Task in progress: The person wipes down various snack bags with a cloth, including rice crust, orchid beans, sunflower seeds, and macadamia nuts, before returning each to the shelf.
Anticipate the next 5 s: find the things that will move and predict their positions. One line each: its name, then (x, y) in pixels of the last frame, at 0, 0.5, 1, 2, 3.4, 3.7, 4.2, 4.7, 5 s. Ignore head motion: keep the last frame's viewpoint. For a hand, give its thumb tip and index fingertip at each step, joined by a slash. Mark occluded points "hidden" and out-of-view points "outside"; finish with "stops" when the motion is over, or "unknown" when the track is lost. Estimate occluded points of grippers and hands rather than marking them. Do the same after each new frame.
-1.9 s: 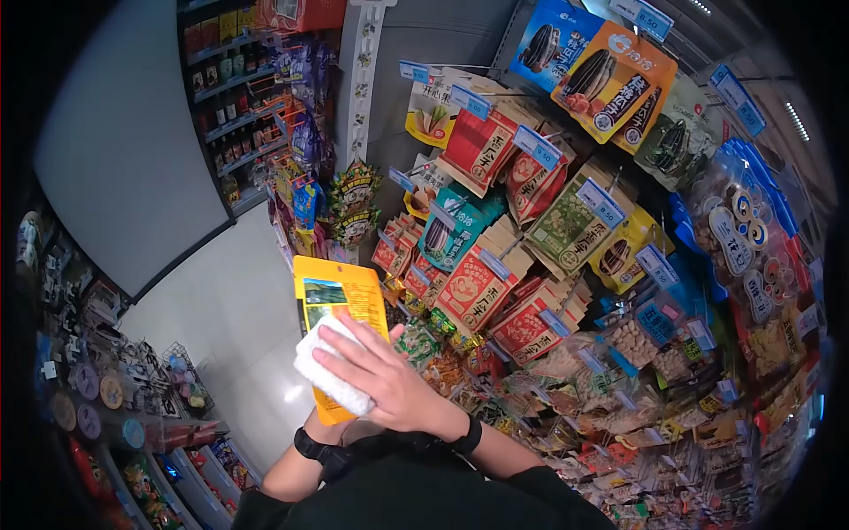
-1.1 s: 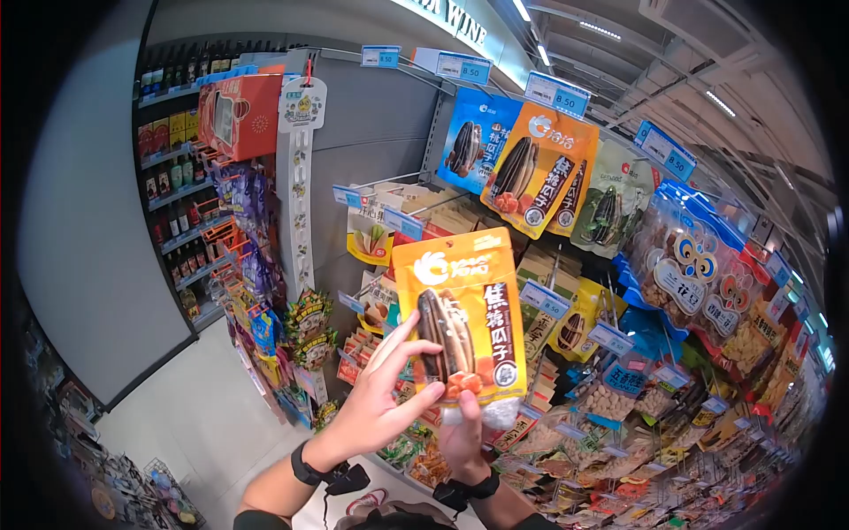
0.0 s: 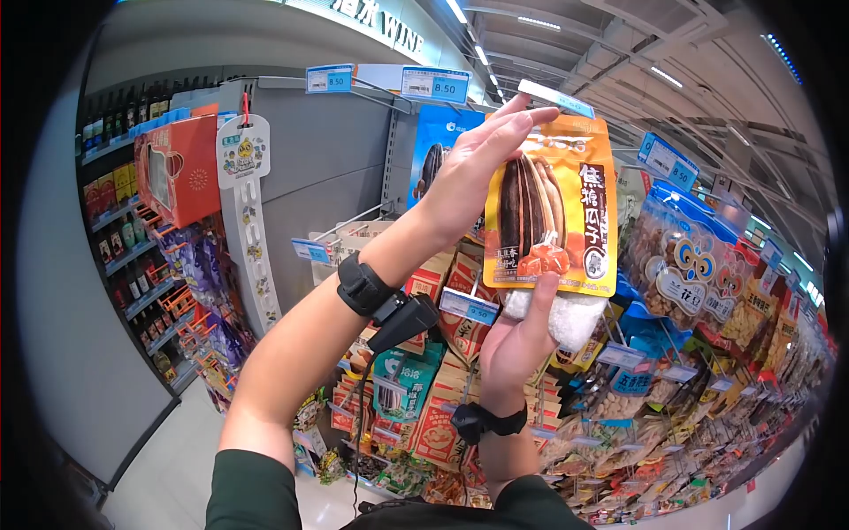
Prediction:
white cloth: (568, 318) (566, 323) (568, 361) (554, 380) (360, 471) (413, 475) (447, 510) outside outside
orange sunflower seed bag: (550, 205) (541, 202) (525, 205) stops
blue sunflower seed bag: (440, 152) (440, 152) (440, 152) (407, 153) (380, 413) (357, 440) (387, 501) outside (435, 506)
left hand: (518, 115)/(550, 115) (561, 210)/(556, 155) (473, 181)/(431, 134) (384, 146)/(392, 153) (367, 451)/(365, 439) (320, 453)/(342, 456) (424, 520)/(355, 488) outside/(428, 504) (425, 517)/(453, 487)
right hand: (551, 278)/(570, 256) (563, 309)/(574, 286) (577, 370)/(588, 337) (564, 398)/(565, 366) (375, 495)/(356, 472) (415, 490)/(414, 462) (425, 522)/(423, 493) outside outside

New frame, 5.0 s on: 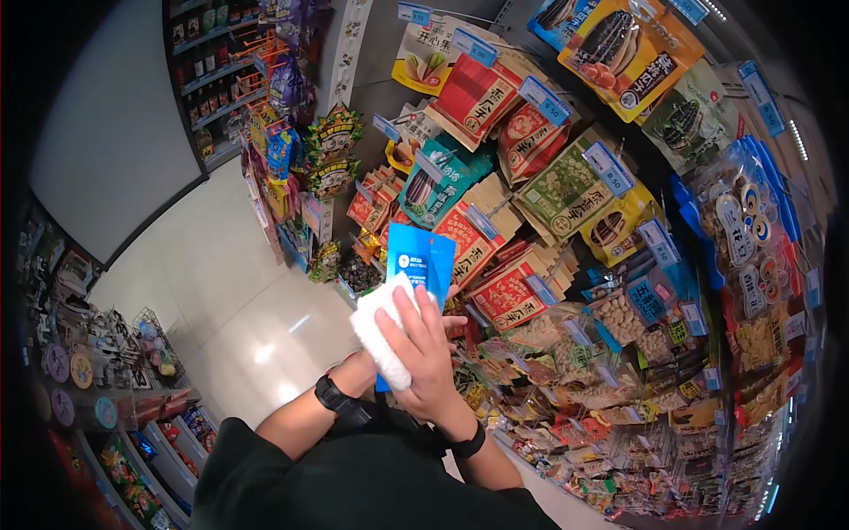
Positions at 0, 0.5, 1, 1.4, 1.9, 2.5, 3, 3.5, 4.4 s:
white cloth: (383, 329) (479, 336) (420, 376) (475, 341) (417, 314) (446, 241) (485, 185) (574, 108) (605, 26)
blue sunflower seed bag: (415, 285) (442, 347) (443, 338) (422, 351) (384, 355) (402, 262) (416, 146) (540, 48) outside
left hand: (400, 290)/(443, 278) (432, 328)/(463, 339) (454, 334)/(488, 344) (405, 355)/(433, 362) (412, 331)/(430, 317) (400, 249)/(392, 231) (418, 154)/(415, 149) (533, 48)/(515, 10) outside
right hand: (384, 355)/(379, 315) (457, 349)/(493, 309) (410, 398)/(411, 368) (458, 347)/(490, 313) (397, 326)/(429, 281) (428, 243)/(440, 223) (455, 179)/(467, 166) (523, 83)/(560, 82) outside

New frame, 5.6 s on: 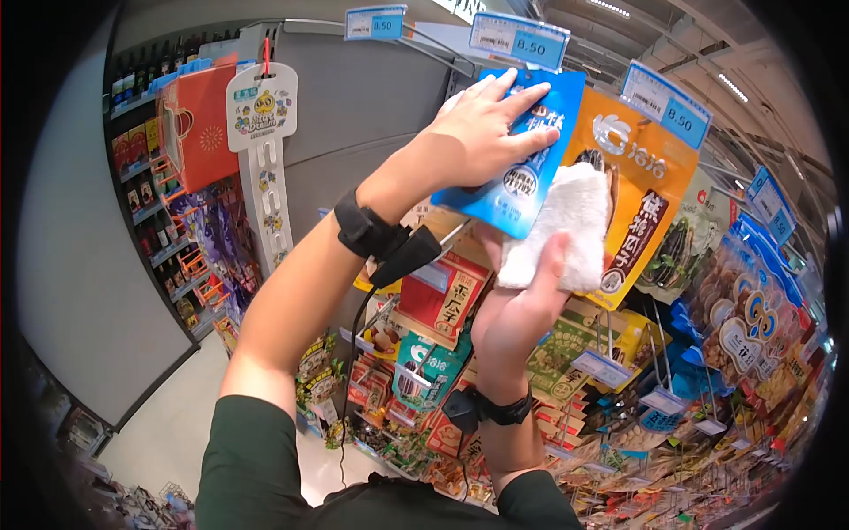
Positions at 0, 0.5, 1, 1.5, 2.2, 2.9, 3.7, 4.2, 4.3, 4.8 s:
white cloth: (564, 228) (477, 424) (462, 416) (451, 427) (446, 481) outside outside (318, 456) (297, 459) (366, 472)
blue sunflower seed bag: (515, 152) (495, 183) (495, 183) (495, 183) (495, 183) hidden hidden hidden hidden hidden
white and yellow macadamia bag: (384, 327) (384, 327) (384, 327) (384, 327) (384, 327) (376, 342) (342, 410) (349, 464) (339, 457) (333, 462)
left hand: (550, 139)/(539, 85) (472, 230)/(474, 164) (372, 407)/(369, 407) (363, 350)/(370, 352) (372, 350)/(379, 355) (359, 360)/(367, 361) (325, 438)/(342, 424) (317, 492)/(335, 468) (312, 486)/(329, 464) (305, 489)/(330, 469)
right hand: (550, 231)/(549, 202) (459, 414)/(473, 399) (464, 417)/(469, 403) (450, 435)/(455, 416) (441, 491)/(459, 476) outside outside (320, 489)/(322, 456) (300, 491)/(294, 456) (359, 500)/(366, 468)

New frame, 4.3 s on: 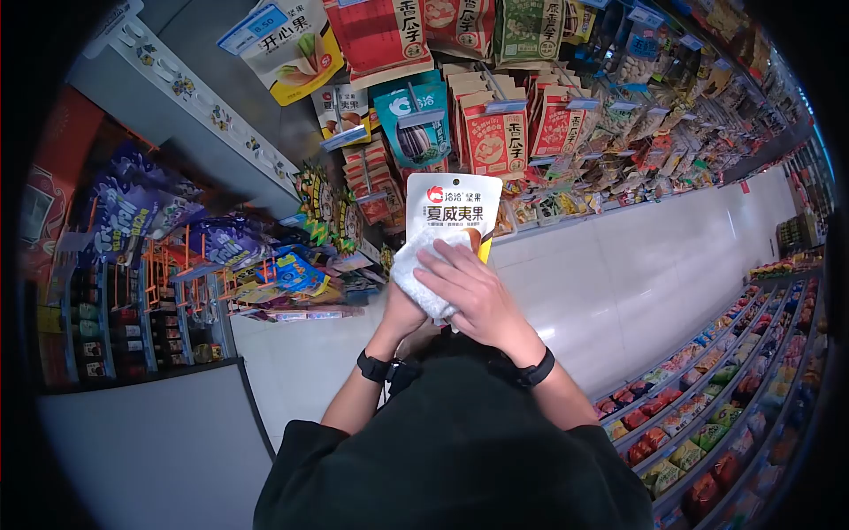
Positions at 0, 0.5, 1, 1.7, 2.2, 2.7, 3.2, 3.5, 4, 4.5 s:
white cloth: (424, 273) (488, 212) (461, 244) (516, 222) (427, 223) (456, 203) (444, 216) (412, 230) (456, 238) (489, 199)
white and yellow macadamia bag: (448, 232) (452, 238) (420, 208) (459, 214) (402, 186) (420, 223) (410, 230) (426, 224) (403, 192) (421, 196)
left hand: (456, 288)/(443, 254) (459, 295)/(449, 256) (434, 261)/(416, 231) (461, 263)/(440, 218) (424, 250)/(432, 191) (395, 256)/(449, 226) (368, 255)/(429, 235) (401, 255)/(444, 238) (420, 220)/(379, 189) (407, 225)/(421, 228)
right hand: (458, 301)/(421, 271) (507, 246)/(486, 204) (482, 258)/(462, 230) (493, 217)/(488, 205) (437, 261)/(430, 212) (453, 238)/(459, 184) (470, 256)/(446, 201) (442, 271)/(405, 217) (438, 244)/(446, 212) (487, 211)/(498, 178)

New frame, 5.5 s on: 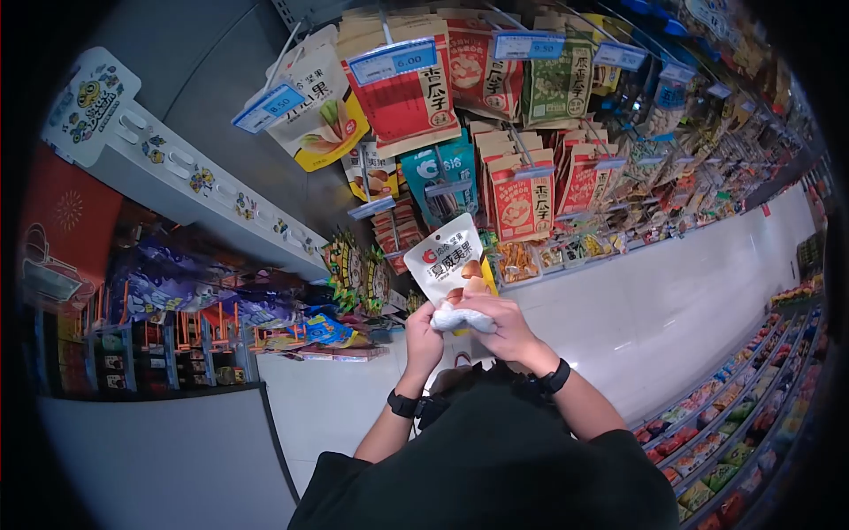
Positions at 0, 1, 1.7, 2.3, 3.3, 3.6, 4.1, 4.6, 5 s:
white cloth: (462, 319) (478, 275) (440, 252) (424, 241) (475, 245) (491, 240) (501, 232) (518, 255) (515, 266)
white and yellow macadamia bag: (451, 268) (435, 247) (402, 222) (381, 207) (377, 185) stops
teal sunflower seed bag: (442, 179) (442, 179) (442, 179) (442, 179) (442, 179) (442, 183) (452, 218) (486, 249) (473, 299)
left hand: (445, 311)/(451, 300) (394, 228)/(385, 227) (357, 239)/(369, 226) (355, 226)/(371, 211) (432, 204)/(414, 189) (449, 205)/(443, 195) (453, 234)/(453, 234) (474, 266)/(479, 265) (442, 307)/(459, 300)
right hand: (476, 327)/(458, 304) (458, 249)/(464, 256) (420, 224)/(431, 232) (405, 211)/(413, 219) (470, 239)/(459, 221) (488, 231)/(480, 214) (508, 230)/(501, 223) (516, 248)/(506, 243) (523, 265)/(522, 255)

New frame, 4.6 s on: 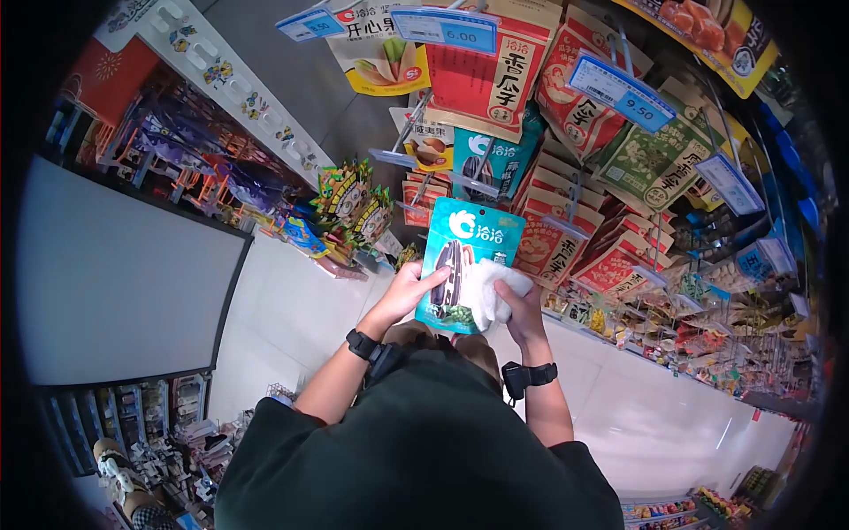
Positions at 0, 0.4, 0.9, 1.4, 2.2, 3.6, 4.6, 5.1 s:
white cloth: (496, 290) (485, 298) (373, 378) (412, 410) (494, 444) (429, 462) (373, 450) (438, 438)
teal sunflower seed bag: (467, 265) (419, 300) (379, 338) (414, 403) (427, 432) (394, 456) (400, 433) (378, 436)
left hand: (447, 272)/(455, 273) (392, 287)/(414, 290) (354, 326)/(385, 335) (382, 388)/(408, 379) (414, 438)/(375, 378) (340, 456)/(401, 442) (374, 427)/(418, 435) (359, 410)/(411, 417)
right hand: (498, 284)/(495, 271) (492, 303)/(499, 293) (387, 404)/(360, 381) (410, 427)/(397, 412) (469, 438)/(473, 410) (404, 466)/(427, 452) (363, 463)/(349, 450) (434, 441)/(437, 422)

